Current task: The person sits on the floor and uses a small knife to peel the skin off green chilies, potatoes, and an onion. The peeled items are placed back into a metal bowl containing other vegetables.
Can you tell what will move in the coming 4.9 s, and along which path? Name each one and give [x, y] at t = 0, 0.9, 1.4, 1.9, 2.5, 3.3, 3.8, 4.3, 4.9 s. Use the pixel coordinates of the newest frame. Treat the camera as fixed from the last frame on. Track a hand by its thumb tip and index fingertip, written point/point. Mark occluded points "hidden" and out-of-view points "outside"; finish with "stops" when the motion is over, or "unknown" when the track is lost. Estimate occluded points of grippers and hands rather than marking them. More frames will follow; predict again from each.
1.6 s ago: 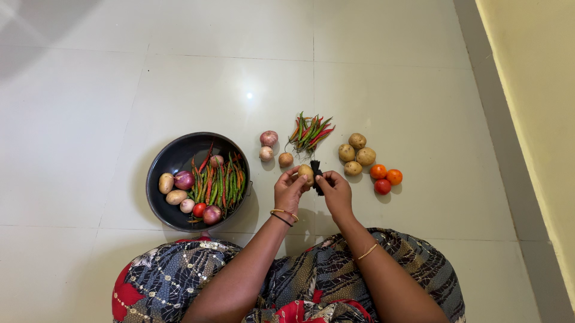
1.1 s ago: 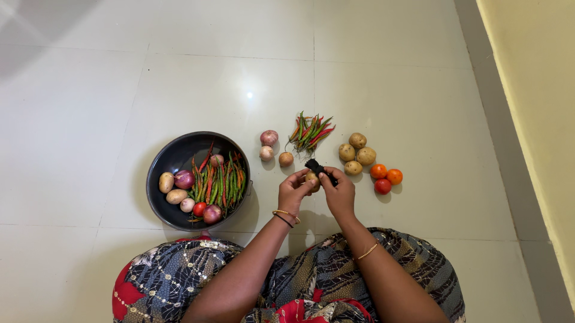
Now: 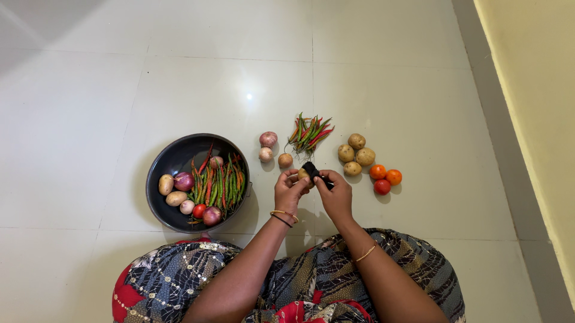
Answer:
light brown potato: [304, 176] [310, 177] [301, 175] [315, 182] [303, 175] [316, 180] [303, 173] hidden hidden
small black cloth: [314, 172] [319, 173] [312, 174] [320, 172] [313, 172] [322, 171] [316, 183] [323, 171] [335, 162]
left hand: [305, 178]/[298, 172] [307, 180]/[305, 169] [304, 177]/[297, 169] [315, 185]/[313, 172] [304, 175]/[298, 168] [315, 184]/[313, 169] [305, 175]/[296, 163] [325, 178]/[321, 169] [356, 155]/[353, 140]
right hand: [317, 177]/[320, 174] [323, 174]/[320, 175] [315, 180]/[316, 179] [326, 172]/[322, 173] [316, 179]/[319, 179] [328, 171]/[323, 173] [318, 175]/[317, 180] [330, 164]/[326, 169] [342, 159]/[339, 160]

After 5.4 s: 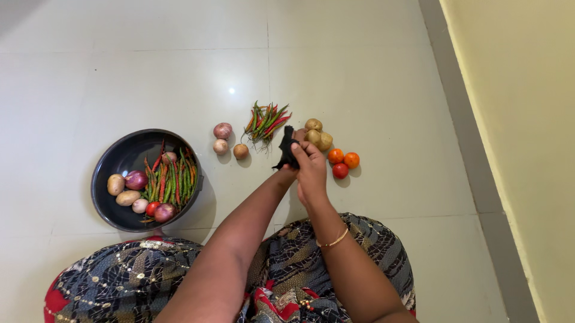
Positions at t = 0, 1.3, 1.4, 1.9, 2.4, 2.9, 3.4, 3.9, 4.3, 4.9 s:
small black cloth: [287, 150] [272, 168] [271, 168] [272, 168] [266, 167] [252, 169] [260, 163] [262, 164] [253, 166] [267, 163]
dark red onion: [137, 180] hidden hidden [124, 163] [234, 174] [247, 173] [256, 173] [250, 168] [245, 170] [259, 173]
left hand: [313, 142]/[311, 131] [137, 188]/[136, 173] [138, 189]/[137, 174] [139, 165]/[121, 159] [227, 171]/[233, 166] [243, 171]/[246, 162] [251, 174]/[253, 161] [245, 170]/[241, 161] [245, 168]/[241, 159] [256, 176]/[254, 161]
right hand: [297, 144]/[293, 145] [275, 162]/[275, 166] [275, 162]/[275, 166] [274, 162]/[275, 168] [268, 166]/[271, 165] [256, 173]/[254, 164] [265, 165]/[262, 160] [266, 165]/[264, 164] [257, 173]/[258, 166] [274, 163]/[270, 164]

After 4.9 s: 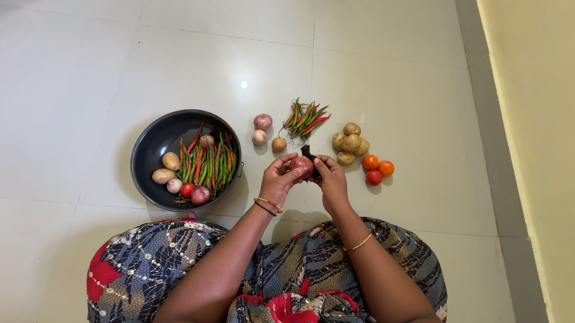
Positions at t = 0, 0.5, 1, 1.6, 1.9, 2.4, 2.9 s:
dark red onion: [301, 167] [290, 161] [294, 164] [301, 167] [293, 163] [296, 167] [301, 166]
left hand: [300, 170]/[297, 156] [291, 162]/[283, 153] [299, 167]/[291, 154] [300, 169]/[293, 156] [294, 165]/[283, 157] [300, 169]/[289, 159] [299, 169]/[293, 156]
right hand: [318, 160]/[312, 160] [304, 167]/[307, 167] [307, 164]/[309, 160] [318, 159]/[313, 160] [309, 163]/[308, 162] [310, 164]/[309, 159] [319, 158]/[313, 158]

